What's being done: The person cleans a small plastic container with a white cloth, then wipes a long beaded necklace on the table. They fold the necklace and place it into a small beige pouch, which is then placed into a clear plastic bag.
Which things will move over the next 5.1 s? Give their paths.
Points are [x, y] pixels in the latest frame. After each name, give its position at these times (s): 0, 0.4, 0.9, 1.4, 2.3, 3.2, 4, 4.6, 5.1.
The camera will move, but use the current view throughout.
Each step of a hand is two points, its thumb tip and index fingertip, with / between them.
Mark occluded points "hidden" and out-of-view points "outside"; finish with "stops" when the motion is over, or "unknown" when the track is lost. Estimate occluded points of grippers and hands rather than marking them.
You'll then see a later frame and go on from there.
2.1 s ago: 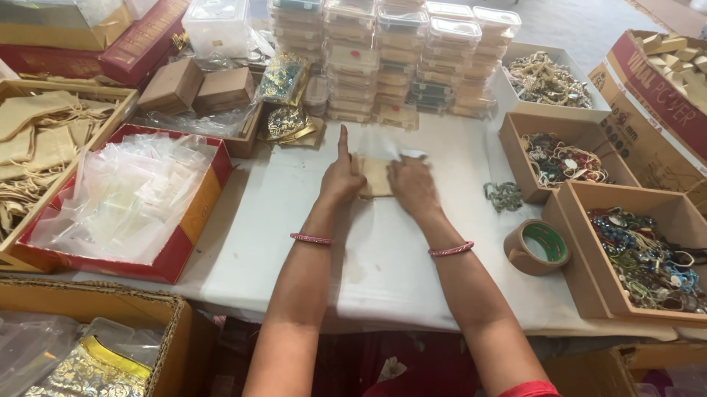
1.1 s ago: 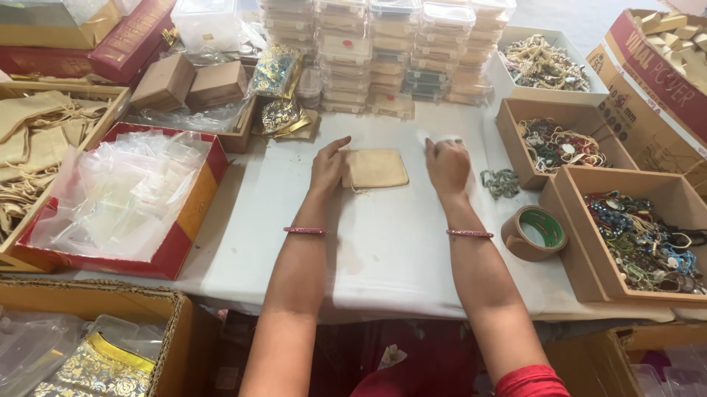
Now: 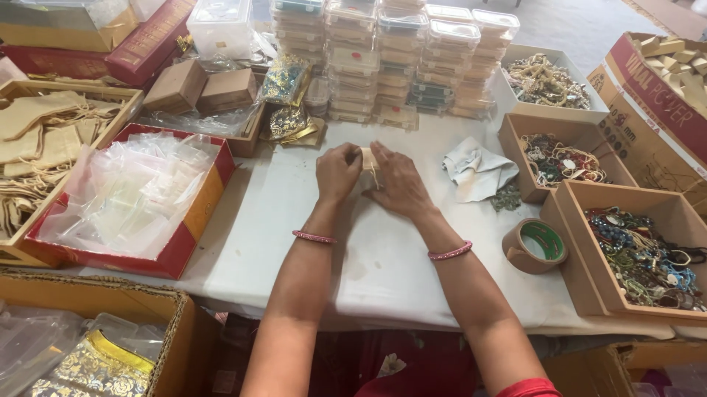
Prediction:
small beige drawstring pouch: [370, 162] [384, 167] [378, 171] [379, 167] [378, 160] [383, 189] [378, 185] [390, 165] [399, 168]
left hand: [364, 155]/[365, 151] [375, 154]/[365, 128] [348, 179]/[355, 156] [351, 184]/[350, 179] [382, 196]/[377, 191] [369, 183]/[368, 174] [376, 170]/[371, 166] [360, 180]/[354, 164] [265, 191]/[258, 181]
right hand: [369, 186]/[378, 144] [396, 148]/[394, 147] [415, 164]/[409, 161] [409, 170]/[405, 169] [397, 186]/[389, 179] [391, 181]/[390, 174] [380, 172]/[376, 167] [387, 175]/[397, 173] [397, 174]/[404, 170]

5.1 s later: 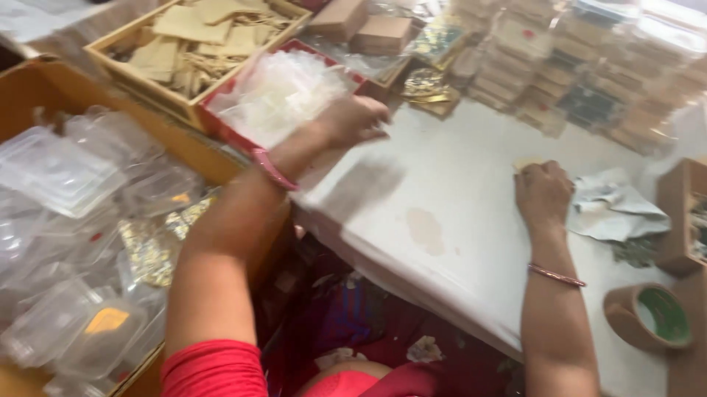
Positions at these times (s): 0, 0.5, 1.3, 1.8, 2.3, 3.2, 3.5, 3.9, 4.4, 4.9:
small beige drawstring pouch: [526, 167] [519, 164] [525, 165] [561, 172] stops
white cleaning cloth: [614, 206] [614, 206] [614, 206] [614, 206] [632, 189] [525, 129] [539, 138] [519, 139] [519, 146] [526, 149]
small clear hinged plastic container: [164, 192] [164, 192] [156, 191] [229, 24] [516, 123] [494, 135] [493, 151] [495, 134] [494, 136] [500, 142]
left hand: [382, 138]/[379, 127] [165, 136]/[139, 107] [143, 178]/[119, 161] [170, 50]/[190, 17] [501, 70]/[498, 95] [477, 107]/[505, 126] [479, 109]/[509, 127] [476, 107]/[507, 121] [476, 110]/[508, 126] [488, 112]/[509, 125]
right hand: [516, 174]/[524, 173] [512, 174]/[519, 172] [514, 175]/[521, 170] [602, 173]/[635, 163] [589, 187]/[625, 186] [490, 160]/[490, 133] [496, 150]/[515, 127] [482, 158]/[488, 135] [483, 164]/[489, 139] [504, 163]/[508, 131]

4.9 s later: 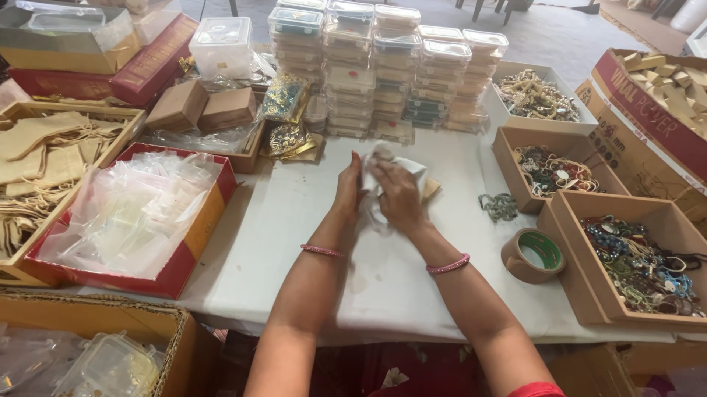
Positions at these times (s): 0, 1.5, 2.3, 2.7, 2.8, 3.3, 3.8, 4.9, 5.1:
white cleaning cloth: [390, 179] [380, 174] [386, 176] [381, 188] [377, 182] [370, 180] [362, 174] [360, 181] [365, 184]
small clear hinged plastic container: [373, 172] [367, 182] [377, 179] [369, 191] [366, 187] [381, 148] [371, 146] [372, 158] [379, 164]
left hand: [352, 153]/[375, 155] [343, 152]/[368, 150] [355, 154]/[376, 153] [335, 151]/[358, 147] [328, 151]/[351, 145] [354, 156]/[370, 146] [348, 152]/[374, 149] [346, 153]/[362, 144] [354, 154]/[371, 146]
right hand: [384, 190]/[374, 163] [372, 199]/[362, 186] [378, 185]/[382, 156] [387, 187]/[381, 177] [374, 201]/[367, 189] [367, 185]/[368, 168] [355, 200]/[360, 169] [352, 196]/[357, 176] [361, 193]/[373, 168]

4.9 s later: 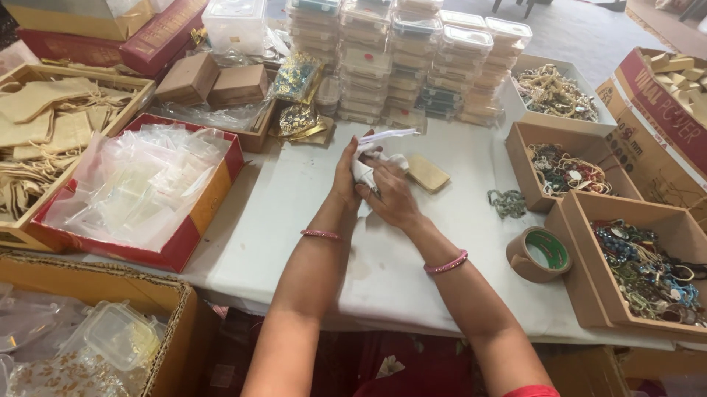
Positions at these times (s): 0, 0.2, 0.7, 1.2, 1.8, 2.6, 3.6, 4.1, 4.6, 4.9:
white cleaning cloth: [373, 169] [377, 172] [382, 183] [407, 173] [397, 163] [369, 160] [402, 154] [408, 158] [408, 153] [402, 149]
small clear hinged plastic container: [382, 147] [388, 153] [372, 158] [376, 164] [392, 133] [349, 130] [398, 136] stops
left hand: [356, 140]/[373, 132] [364, 142]/[381, 134] [333, 133]/[347, 141] [369, 155]/[379, 146] [379, 141]/[398, 140] [341, 134]/[358, 121] [376, 143]/[399, 139] [367, 144]/[395, 136] [374, 146]/[398, 140] [383, 149]/[396, 139]
right hand: [360, 185]/[366, 165] [369, 182]/[381, 157] [381, 189]/[385, 165] [398, 169]/[401, 149] [387, 171]/[394, 144] [379, 184]/[361, 160] [395, 171]/[391, 140] [392, 173]/[387, 144] [394, 173]/[390, 144] [405, 167]/[403, 136]

